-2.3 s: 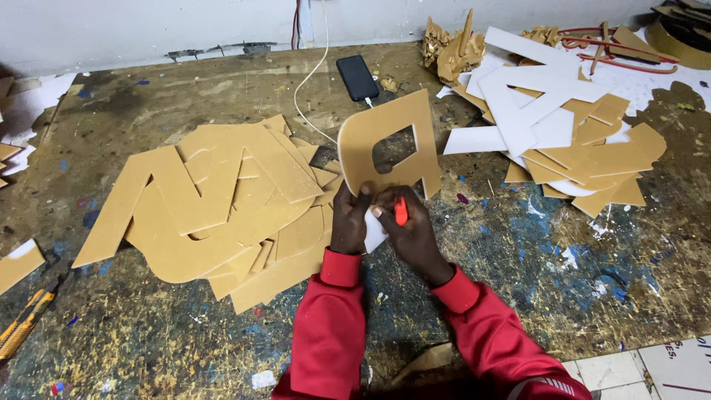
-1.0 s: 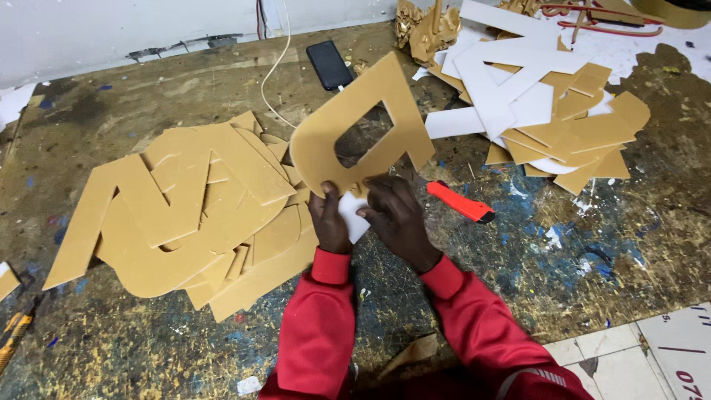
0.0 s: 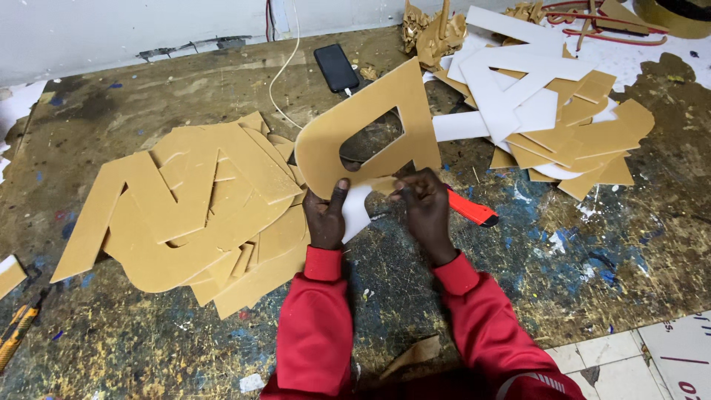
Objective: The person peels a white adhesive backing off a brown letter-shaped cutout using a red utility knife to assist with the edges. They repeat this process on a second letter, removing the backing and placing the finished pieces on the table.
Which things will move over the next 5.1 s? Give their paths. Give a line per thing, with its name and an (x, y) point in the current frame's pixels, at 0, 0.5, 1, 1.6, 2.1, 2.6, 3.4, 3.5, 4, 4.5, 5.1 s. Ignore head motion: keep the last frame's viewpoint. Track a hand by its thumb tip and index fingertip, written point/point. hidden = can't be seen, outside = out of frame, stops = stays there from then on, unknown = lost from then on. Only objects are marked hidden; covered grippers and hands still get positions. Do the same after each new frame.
paper-backed white letter R cutout: (380, 164) (344, 156) (348, 154) (355, 163) (327, 151) (298, 166) (323, 164) (324, 161) (321, 163) (316, 163) (294, 192)
small brown backing paper scrap: (384, 186) (443, 162) (427, 178) (390, 206) stops
left hand: (344, 179)/(335, 164) (299, 173)/(293, 161) (289, 177)/(291, 173) (292, 180)/(298, 180) (347, 179)/(350, 159) (357, 188)/(350, 171) (380, 197)/(377, 182) (373, 205)/(365, 200) (375, 195)/(360, 190) (375, 193)/(363, 169) (336, 179)/(310, 148)
right hand: (399, 182)/(401, 182) (456, 160)/(453, 155) (441, 162)/(435, 165) (463, 159)/(432, 156) (392, 192)/(390, 183) (385, 206)/(382, 214) (398, 187)/(389, 186) (399, 189)/(391, 190) (390, 212)/(385, 212) (385, 215)/(380, 216) (369, 222)/(365, 236)

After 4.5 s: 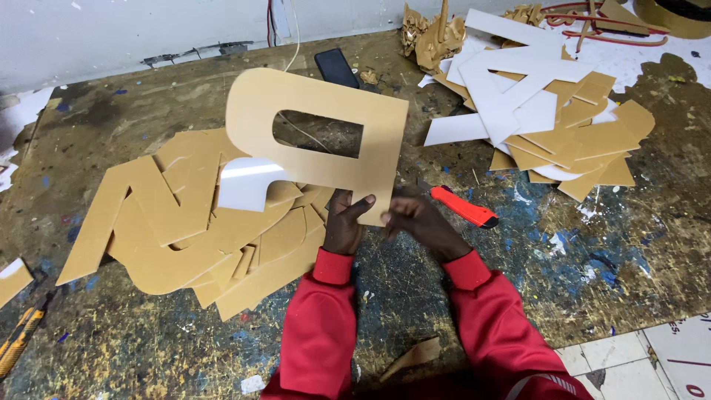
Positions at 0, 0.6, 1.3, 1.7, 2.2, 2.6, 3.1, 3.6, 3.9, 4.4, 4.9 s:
paper-backed white letter R cutout: (317, 168) (295, 196) (307, 188) (315, 183) (320, 181) (321, 180) (314, 177) (317, 179) (317, 181) (314, 182) (324, 178)
left hand: (375, 197)/(363, 173) (336, 183)/(311, 153) (307, 194)/(330, 159) (330, 208)/(328, 193) (324, 205)/(327, 195) (314, 205)/(318, 193) (310, 201)/(315, 186) (321, 203)/(320, 190) (316, 203)/(316, 188) (308, 210)/(324, 210) (313, 194)/(326, 179)
right hand: (385, 218)/(380, 220) (369, 225)/(365, 240) (358, 237)/(359, 238) (359, 238)/(358, 241) (356, 237)/(357, 238) (360, 233)/(358, 233) (356, 232)/(350, 229) (352, 232)/(351, 237) (360, 231)/(360, 235) (353, 237)/(349, 235) (363, 235)/(364, 234)

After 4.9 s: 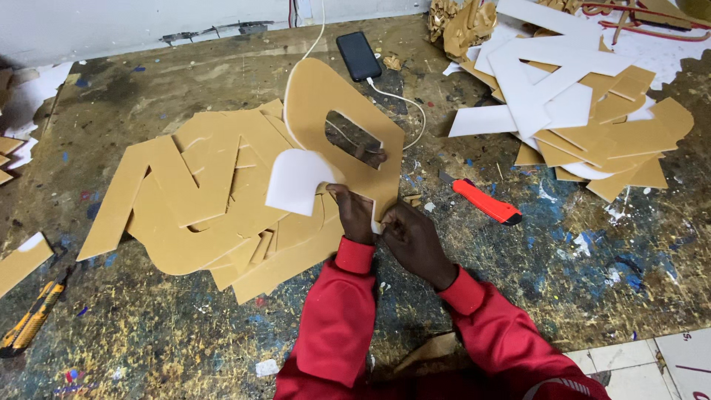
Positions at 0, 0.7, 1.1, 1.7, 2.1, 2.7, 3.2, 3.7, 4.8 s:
paper-backed white letter R cutout: (344, 166) (339, 167) (340, 168) (337, 165) (358, 132) (401, 117) (442, 132) (450, 156) (435, 161)
long brown backing paper strip: hidden (382, 215) (386, 210) (389, 204) (399, 198) (408, 193) (413, 190) (413, 182) (394, 177)
left hand: (331, 181)/(345, 166) (329, 173)/(343, 156) (323, 177)/(343, 155) (309, 172)/(336, 145) (383, 192)/(387, 155) (394, 193)/(387, 150) (360, 211)/(388, 173) (395, 174)/(406, 170) (362, 161)/(359, 156)
right hand: (383, 226)/(384, 225) (380, 223)/(389, 219) (389, 212)/(394, 217) (388, 212)/(390, 205) (395, 205)/(402, 207) (412, 200)/(413, 205) (423, 195)/(429, 197) (421, 187)/(440, 158) (409, 182)/(394, 178)

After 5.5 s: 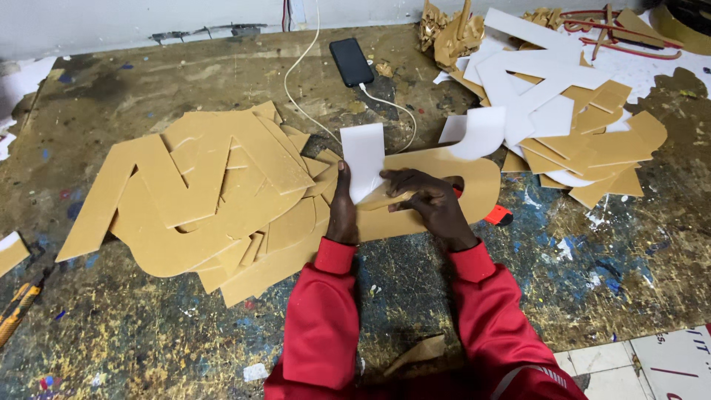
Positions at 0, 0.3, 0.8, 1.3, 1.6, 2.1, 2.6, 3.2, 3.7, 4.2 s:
paper-backed white letter R cutout: (416, 164) (412, 163) (408, 158) (372, 145) (372, 140) (356, 138) (325, 126) (334, 128) (337, 129) (344, 131)
long brown backing paper strip: (383, 198) (384, 201) (394, 204) (401, 202) (410, 201) (443, 201) (432, 183) (419, 181) (403, 179) (403, 179)
left hand: (350, 155)/(350, 152) (349, 153)/(354, 152) (344, 144)/(342, 152) (324, 154)/(336, 167) (317, 147)/(330, 157) (298, 153)/(307, 155) (292, 163)/(295, 158) (295, 163)/(290, 157) (296, 181)/(302, 166) (328, 179)/(339, 161)
right hand: (399, 192)/(394, 195) (404, 188)/(399, 190) (421, 189)/(410, 193) (441, 184)/(431, 189) (454, 176)/(444, 182) (498, 171)/(490, 172) (452, 163)/(458, 147) (392, 208)/(383, 204) (378, 203)/(377, 200) (356, 226)/(346, 220)

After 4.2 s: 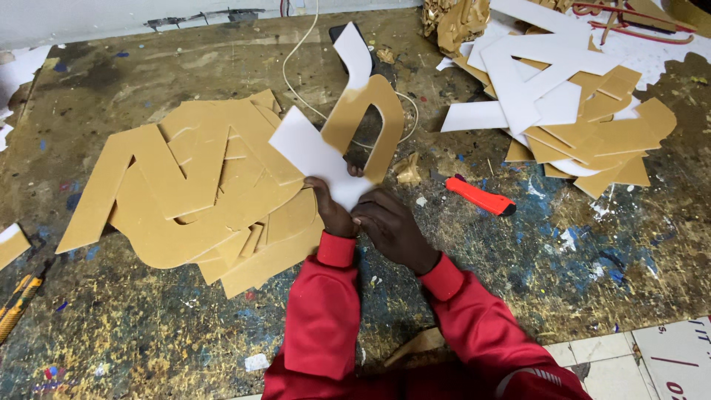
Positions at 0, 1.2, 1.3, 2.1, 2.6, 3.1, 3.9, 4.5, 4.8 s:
paper-backed white letter R cutout: (344, 121) (345, 129) (345, 128) (344, 129) (342, 129) (337, 129) (330, 133) (325, 124) (327, 123)
left hand: (328, 171)/(340, 153) (324, 167)/(338, 148) (318, 169)/(337, 151) (305, 167)/(336, 151) (309, 167)/(332, 150) (308, 170)/(323, 155) (298, 162)/(316, 147) (274, 170)/(319, 154) (290, 170)/(318, 148)
right hand: (357, 218)/(347, 213) (362, 217)/(352, 217) (361, 216)/(350, 215) (363, 214)/(352, 216) (361, 212)/(350, 213) (360, 213)/(348, 211) (372, 206)/(367, 213) (410, 187)/(407, 177) (417, 177)/(422, 173)

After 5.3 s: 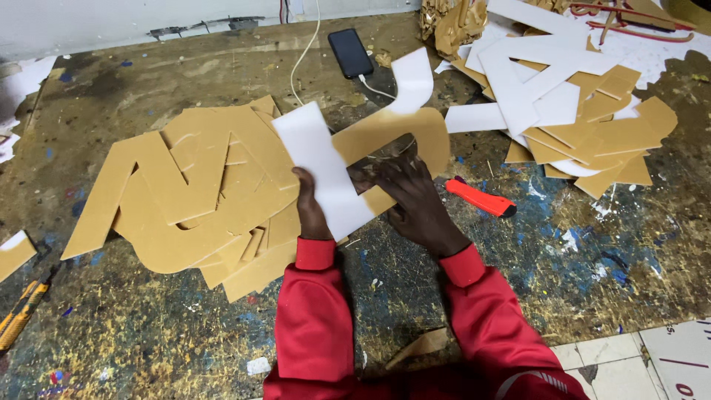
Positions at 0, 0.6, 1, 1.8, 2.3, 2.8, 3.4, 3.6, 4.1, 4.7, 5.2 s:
paper-backed white letter R cutout: (369, 133) (395, 135) (415, 159) (427, 159) (407, 165) (411, 165) (413, 166) (413, 166) (417, 164) (412, 168) (419, 163)
left hand: (309, 166)/(308, 152) (282, 185)/(329, 148) (329, 181)/(341, 170) (359, 170)/(361, 149) (333, 143)/(338, 148) (333, 136)/(345, 151) (335, 143)/(353, 155) (339, 141)/(360, 152) (331, 142)/(343, 161) (329, 150)/(347, 152) (337, 170)/(365, 175)
right hand: (386, 202)/(368, 175) (363, 214)/(373, 178) (382, 196)/(376, 189) (389, 179)/(385, 175) (370, 175)/(367, 176) (367, 174)/(364, 172) (368, 174)/(367, 174) (369, 173)/(365, 170) (373, 168)/(371, 172) (374, 178)/(370, 160) (368, 186)/(365, 179)

